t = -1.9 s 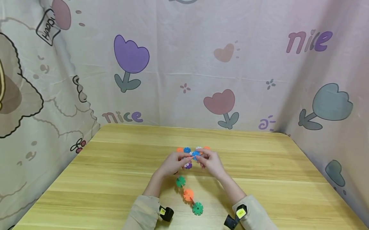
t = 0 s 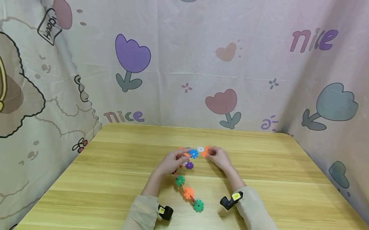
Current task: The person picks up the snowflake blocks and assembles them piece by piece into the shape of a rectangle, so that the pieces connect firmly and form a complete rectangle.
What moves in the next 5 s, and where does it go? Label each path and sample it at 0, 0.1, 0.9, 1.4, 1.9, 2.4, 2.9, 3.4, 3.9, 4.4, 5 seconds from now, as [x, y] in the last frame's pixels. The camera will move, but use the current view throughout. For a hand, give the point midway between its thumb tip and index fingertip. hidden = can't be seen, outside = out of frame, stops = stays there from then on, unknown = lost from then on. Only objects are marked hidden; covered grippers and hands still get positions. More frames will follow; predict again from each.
multicolored snowflake block chain: [180, 181] [180, 180] [180, 180] [180, 180] [185, 180] [190, 181] [192, 181] [192, 181] [197, 183] stops
orange snowflake block: [205, 154] [205, 154] [207, 155] [209, 157] [209, 159] [206, 155] [200, 155] [198, 155] stops
right hand: [204, 155] [202, 155] [203, 158] [204, 160] [204, 161] [201, 154] [198, 155] [197, 157] [196, 158] [195, 157] [193, 157]

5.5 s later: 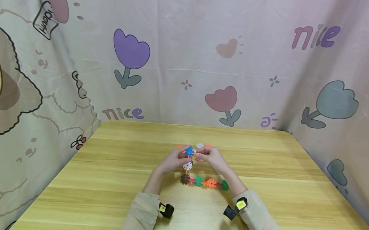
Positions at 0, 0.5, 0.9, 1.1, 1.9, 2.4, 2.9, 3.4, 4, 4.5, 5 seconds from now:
orange snowflake block: [208, 144] [208, 144] [208, 144] [208, 144] [209, 146] [210, 147] [214, 151] [208, 153] [199, 154] stops
right hand: [192, 156] [193, 155] [200, 147] [203, 143] [205, 146] [208, 148] [212, 151] [204, 156] [195, 154] stops

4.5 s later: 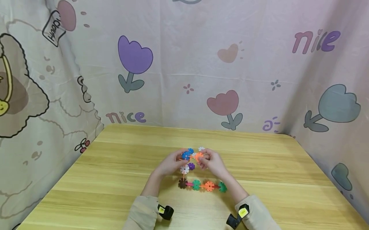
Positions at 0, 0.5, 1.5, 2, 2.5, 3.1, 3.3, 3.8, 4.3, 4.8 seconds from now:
multicolored snowflake block chain: [195, 185] [195, 184] [193, 183] [192, 182] [192, 185] [191, 185] [190, 185] stops
blue snowflake block: [186, 155] [185, 155] [184, 154] [182, 153] [182, 155] [179, 156] [178, 156] [176, 155] stops
orange snowflake block: [199, 157] [198, 156] [197, 156] [195, 156] [194, 157] [192, 158] [190, 157] [188, 157] stops
right hand: [195, 158] [195, 158] [193, 156] [191, 156] [191, 157] [192, 156] [199, 152] [201, 152] [191, 156] [194, 158]

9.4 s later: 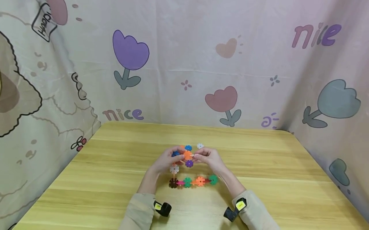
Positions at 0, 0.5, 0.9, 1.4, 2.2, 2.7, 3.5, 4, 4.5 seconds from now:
white snowflake block: [200, 146] [200, 146] [200, 146] [200, 146] [200, 146] [200, 146] [203, 150] [201, 150] [199, 154]
right hand: [191, 157] [189, 158] [189, 158] [191, 155] [198, 143] [197, 146] [198, 152] [195, 150] [194, 154]

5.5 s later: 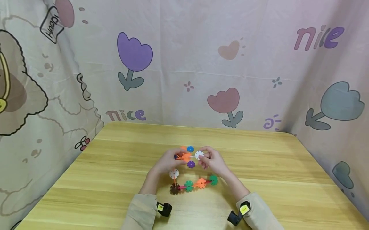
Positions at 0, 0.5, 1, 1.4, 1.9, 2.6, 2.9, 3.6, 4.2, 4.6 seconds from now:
orange snowflake block: [187, 157] [187, 157] [185, 158] [186, 157] [185, 157] [184, 156] [179, 155] stops
white snowflake block: [193, 157] [192, 157] [191, 157] [191, 156] [191, 157] [189, 155] [185, 154] stops
white snowflake block: [199, 155] [198, 156] [197, 156] [198, 156] [197, 156] [195, 154] [191, 153] stops
purple snowflake block: [191, 164] [191, 164] [191, 164] [191, 164] [191, 164] [191, 164] [191, 164] [193, 163] [202, 159] [203, 153]
right hand: [195, 155] [194, 157] [193, 158] [194, 157] [193, 157] [198, 152] [196, 157] [189, 166] [198, 160] [200, 151]

